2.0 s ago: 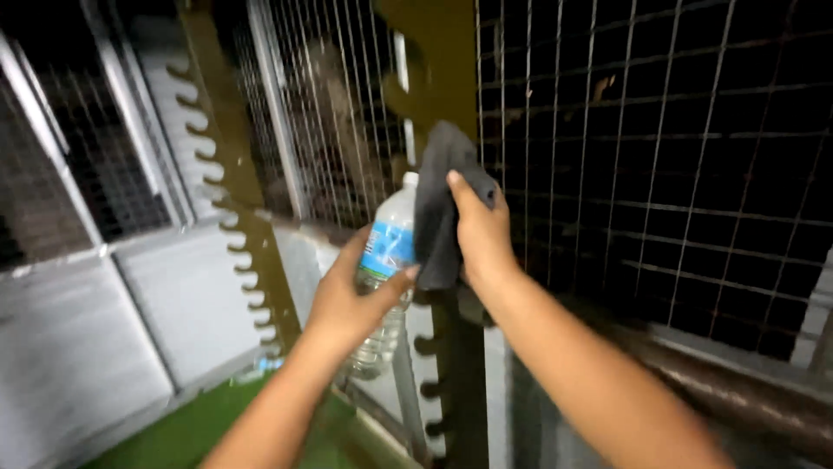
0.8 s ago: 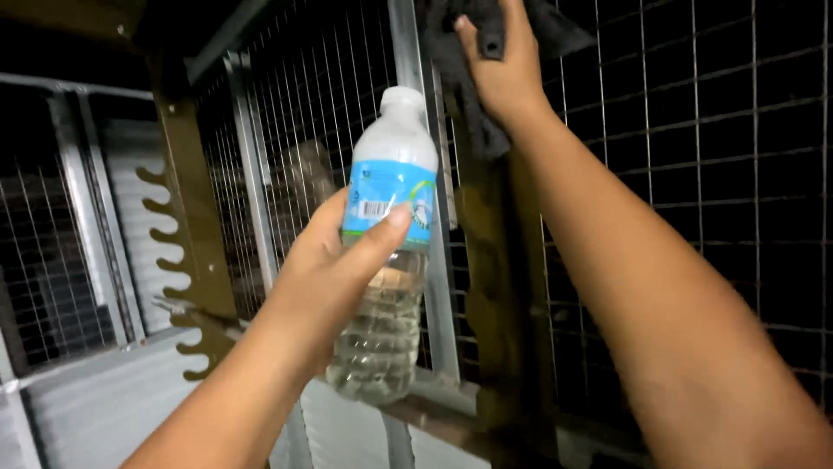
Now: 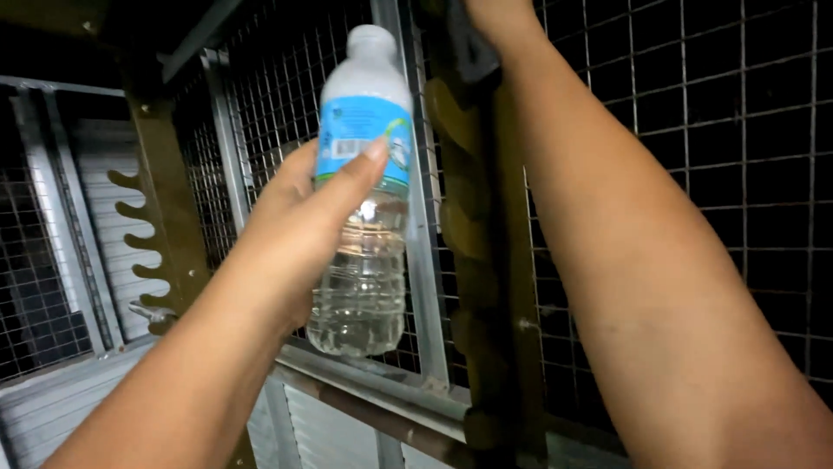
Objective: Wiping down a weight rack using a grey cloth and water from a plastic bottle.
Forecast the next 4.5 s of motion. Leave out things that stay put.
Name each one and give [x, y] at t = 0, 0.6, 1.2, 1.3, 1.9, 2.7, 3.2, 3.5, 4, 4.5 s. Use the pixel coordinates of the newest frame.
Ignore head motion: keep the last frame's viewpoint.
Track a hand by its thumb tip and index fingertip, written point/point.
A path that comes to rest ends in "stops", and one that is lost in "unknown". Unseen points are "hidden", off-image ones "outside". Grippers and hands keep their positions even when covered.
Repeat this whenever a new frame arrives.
clear plastic water bottle with blue label: [362, 195] [364, 220] [351, 238] [357, 241] [313, 299] [291, 336] [287, 339] [318, 332] [372, 330] [367, 335]
dark grey cloth: [471, 39] [489, 146] [515, 145] [494, 155] [422, 198] [387, 210] [417, 218] [506, 192] [485, 244] [450, 275]
left hand: [383, 151]/[387, 154] [378, 179]/[378, 177] [365, 203]/[368, 190] [370, 208]/[372, 191] [322, 268]/[324, 248] [300, 310]/[289, 291] [298, 318]/[286, 291] [330, 310]/[324, 283] [381, 307]/[378, 283] [375, 316]/[375, 293]
right hand: outside [477, 115]/[514, 108] [503, 123]/[533, 127] [476, 117]/[518, 123] [421, 187]/[434, 160] [373, 186]/[409, 168] [404, 212]/[430, 172] [487, 180]/[483, 146] [477, 231]/[480, 195] [441, 292]/[453, 239]

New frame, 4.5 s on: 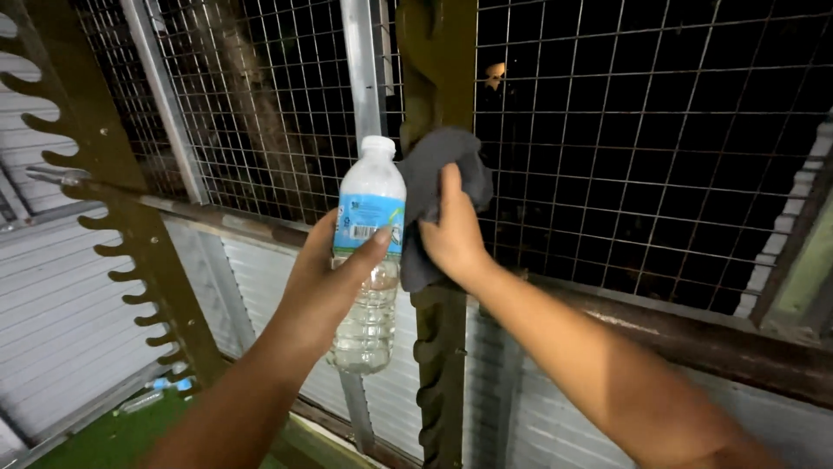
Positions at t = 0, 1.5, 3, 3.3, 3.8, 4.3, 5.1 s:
clear plastic water bottle with blue label: [368, 254] [375, 278] [400, 287] [391, 300] [374, 318] [318, 333] [375, 331]
dark grey cloth: [440, 195] [442, 218] [503, 198] [479, 217] [498, 250] [407, 258] [435, 277]
left hand: [381, 234]/[373, 211] [384, 266]/[369, 238] [412, 281]/[392, 246] [404, 298]/[381, 263] [387, 313]/[365, 278] [335, 338]/[308, 296] [385, 334]/[359, 293]
right hand: [430, 212]/[446, 157] [428, 219]/[452, 181] [483, 193]/[505, 181] [478, 208]/[495, 185] [449, 269]/[451, 251] [389, 282]/[372, 248] [458, 292]/[434, 258]

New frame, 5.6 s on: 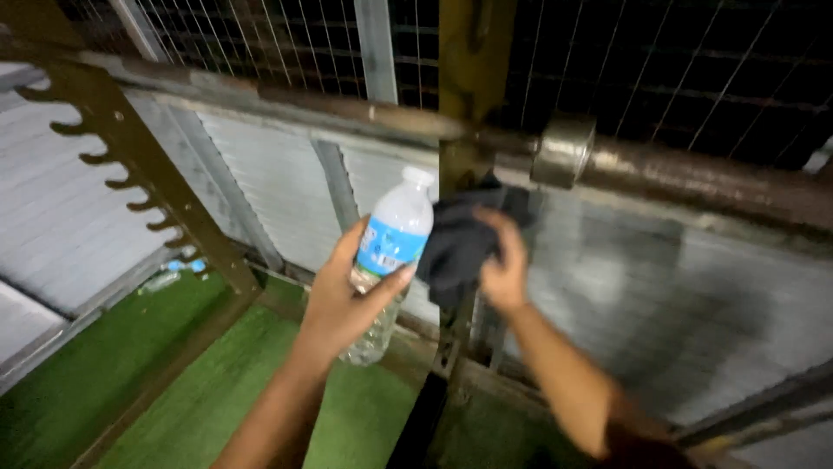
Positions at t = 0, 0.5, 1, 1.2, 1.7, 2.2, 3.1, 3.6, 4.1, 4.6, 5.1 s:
clear plastic water bottle with blue label: [388, 263] [398, 270] [403, 275] [412, 275] [404, 296] [402, 304] [407, 299] [417, 314] [424, 331] [396, 365] [381, 390]
dark grey cloth: [466, 241] [479, 214] [491, 226] [475, 217] [487, 207] [494, 220] [486, 208] [484, 213] [476, 238] [468, 240] [432, 306]
left hand: [405, 272]/[373, 218] [417, 272]/[390, 223] [424, 281]/[395, 231] [432, 283]/[404, 233] [422, 307]/[399, 260] [425, 315]/[394, 266] [428, 313]/[397, 266] [440, 326]/[404, 279] [447, 341]/[410, 295] [420, 376]/[370, 341] [405, 398]/[353, 368]
right hand: [492, 251]/[487, 216] [455, 197]/[460, 192] [508, 205]/[532, 191] [467, 196]/[501, 168] [486, 210]/[486, 202] [502, 225]/[506, 213] [475, 227]/[483, 213] [487, 232]/[487, 217] [473, 255]/[477, 228] [468, 245]/[479, 224] [432, 292]/[437, 284]

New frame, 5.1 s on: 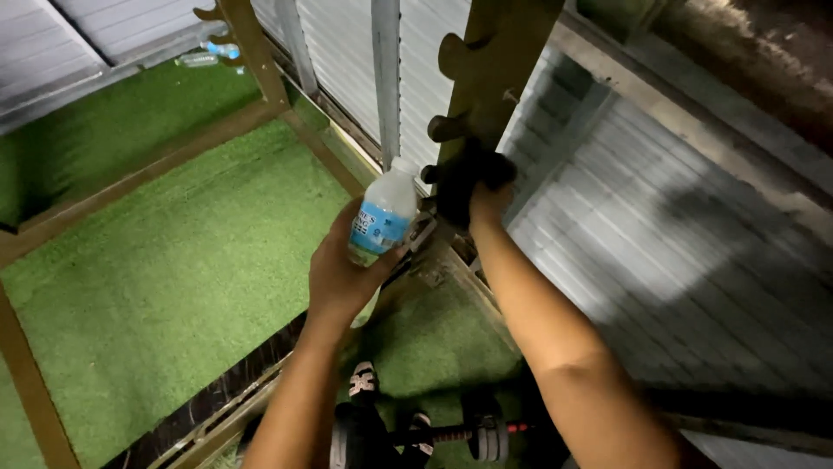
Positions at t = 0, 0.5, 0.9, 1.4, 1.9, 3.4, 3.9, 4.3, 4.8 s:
clear plastic water bottle with blue label: [379, 232] [373, 235] [368, 240] [364, 247] [376, 251] [399, 257] [394, 262] [396, 263] [396, 256]
dark grey cloth: [469, 180] [458, 169] [453, 195] [449, 209] [464, 217] [483, 174] [459, 220] [461, 207] [472, 178]
left hand: [399, 251]/[358, 197] [394, 254]/[355, 203] [387, 262]/[348, 210] [382, 272]/[350, 218] [386, 275]/[357, 224] [409, 284]/[383, 232] [406, 287]/[377, 237] stops
right hand: [475, 165]/[484, 158] [463, 161]/[486, 135] [458, 190]/[457, 184] [449, 208]/[459, 195] [464, 212]/[480, 194] [502, 173]/[512, 156] [462, 212]/[466, 203] [451, 219]/[461, 207] [469, 194]/[483, 171]

